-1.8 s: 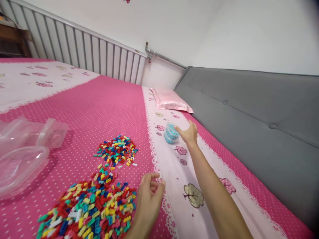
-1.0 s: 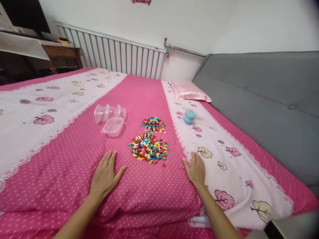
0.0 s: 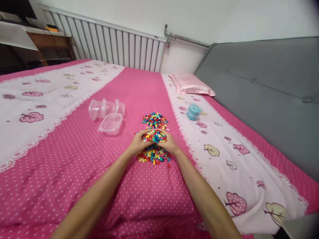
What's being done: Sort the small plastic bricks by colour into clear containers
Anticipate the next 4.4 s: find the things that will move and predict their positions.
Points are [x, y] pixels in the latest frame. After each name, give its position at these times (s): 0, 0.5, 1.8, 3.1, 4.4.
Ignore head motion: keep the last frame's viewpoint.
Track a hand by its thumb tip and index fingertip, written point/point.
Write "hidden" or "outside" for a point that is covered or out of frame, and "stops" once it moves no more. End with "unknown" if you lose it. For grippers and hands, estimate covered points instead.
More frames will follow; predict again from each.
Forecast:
left hand: [155, 141]/[153, 131] [157, 133]/[159, 125] [158, 134]/[159, 126] [151, 149]/[151, 140] [152, 140]/[147, 130]
right hand: [156, 143]/[154, 130] [163, 135]/[157, 123] [164, 139]/[158, 122] [161, 153]/[155, 133] [163, 145]/[161, 131]

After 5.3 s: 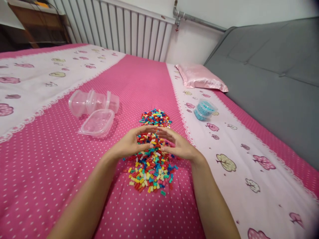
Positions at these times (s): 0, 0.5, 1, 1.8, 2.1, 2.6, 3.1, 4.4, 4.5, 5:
pile of multicoloured plastic bricks: [152, 159] [149, 163] [152, 139] [152, 142] [152, 139] stops
clear plastic container: [97, 124] [97, 124] [97, 124] [97, 124] [97, 124] [110, 128] [139, 187] [144, 194] [153, 188] [202, 134]
clear plastic lid: [97, 121] [97, 121] [97, 121] [97, 121] [97, 121] [111, 125] [141, 179] [175, 113] stops
left hand: [155, 146]/[159, 128] [146, 192]/[129, 153] [154, 148]/[143, 125] [150, 158]/[138, 134] [125, 132]/[104, 113] [112, 140]/[101, 122] [132, 223]/[128, 152] [137, 220]/[140, 162] [148, 209]/[153, 153] [148, 162]/[140, 129]
right hand: [161, 148]/[157, 126] [150, 189]/[166, 158] [156, 144]/[163, 125] [146, 164]/[156, 140] [146, 158]/[162, 130] [142, 161]/[163, 126] outside/[145, 160] [176, 165]/[169, 159] [172, 189]/[164, 178] [210, 133]/[207, 136]

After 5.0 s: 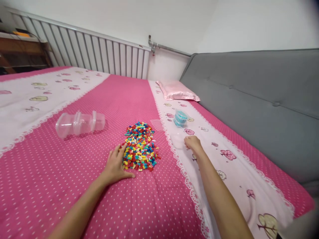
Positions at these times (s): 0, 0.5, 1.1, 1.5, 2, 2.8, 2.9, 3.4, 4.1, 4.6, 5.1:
clear plastic container: [180, 140] [177, 140] [173, 140] stops
right hand: [184, 138]/[184, 141] [164, 132]/[165, 127] [158, 134]/[156, 130] [146, 140]/[143, 139] [142, 149]/[140, 145] [146, 142]/[140, 139] [145, 144]/[138, 142] [143, 144]/[141, 143] [155, 135]/[152, 134] [151, 143]/[149, 141] [140, 134]/[136, 130]

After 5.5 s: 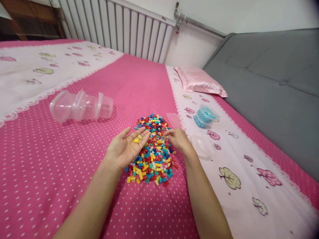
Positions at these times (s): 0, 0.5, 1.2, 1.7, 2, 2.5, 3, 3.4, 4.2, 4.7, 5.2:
left hand: [133, 130]/[144, 128] [133, 130]/[143, 128] [134, 131]/[144, 128] [136, 132]/[145, 129] [133, 131]/[141, 128] [131, 130]/[139, 128] stops
right hand: [169, 136]/[164, 135] [166, 138]/[165, 135] [168, 136]/[167, 133] [166, 130]/[162, 127] [163, 135]/[162, 133] [165, 136]/[163, 132] [163, 136]/[162, 133] [163, 136]/[160, 133] [164, 131]/[163, 130] [164, 137]/[164, 133] [167, 135]/[164, 135]

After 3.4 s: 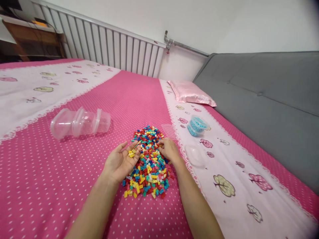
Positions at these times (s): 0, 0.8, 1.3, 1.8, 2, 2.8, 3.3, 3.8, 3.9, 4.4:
handful of yellow bricks: [132, 153] [131, 153] [131, 153] [131, 153] [135, 154] [123, 153] [124, 154] [124, 154] [126, 154] [134, 155]
left hand: [129, 144]/[136, 143] [128, 144]/[135, 141] [128, 144]/[134, 142] [129, 144]/[135, 141] [132, 145]/[140, 142] [126, 146]/[126, 146] [126, 146]/[127, 146] [126, 146]/[128, 145] [126, 146]/[130, 144] [135, 147]/[141, 142]
right hand: [160, 147]/[157, 145] [161, 143]/[159, 141] [161, 148]/[160, 144] [163, 146]/[160, 146] [160, 142]/[158, 141] [158, 146]/[153, 143] [152, 147]/[150, 147] [153, 146]/[152, 145] [153, 143]/[154, 142] [147, 144]/[146, 137]

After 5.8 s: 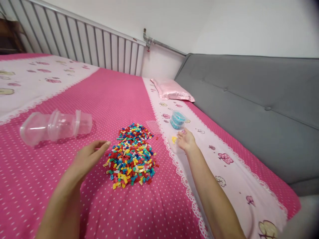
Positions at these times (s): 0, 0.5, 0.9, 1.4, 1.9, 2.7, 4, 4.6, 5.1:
left hand: [112, 143]/[109, 143] [121, 178]/[119, 152] [136, 167]/[133, 144] [135, 155]/[135, 137] [112, 149]/[109, 147] [137, 151]/[135, 138] [2, 206]/[44, 177] [24, 191]/[61, 168] [56, 165]/[80, 152]
right hand: [185, 124]/[177, 130] [143, 177]/[144, 145] [135, 166]/[136, 138] [140, 149]/[139, 132] [153, 143]/[151, 138] [145, 138]/[139, 135] [183, 154]/[169, 151] [177, 149]/[164, 147] [168, 141]/[158, 141]

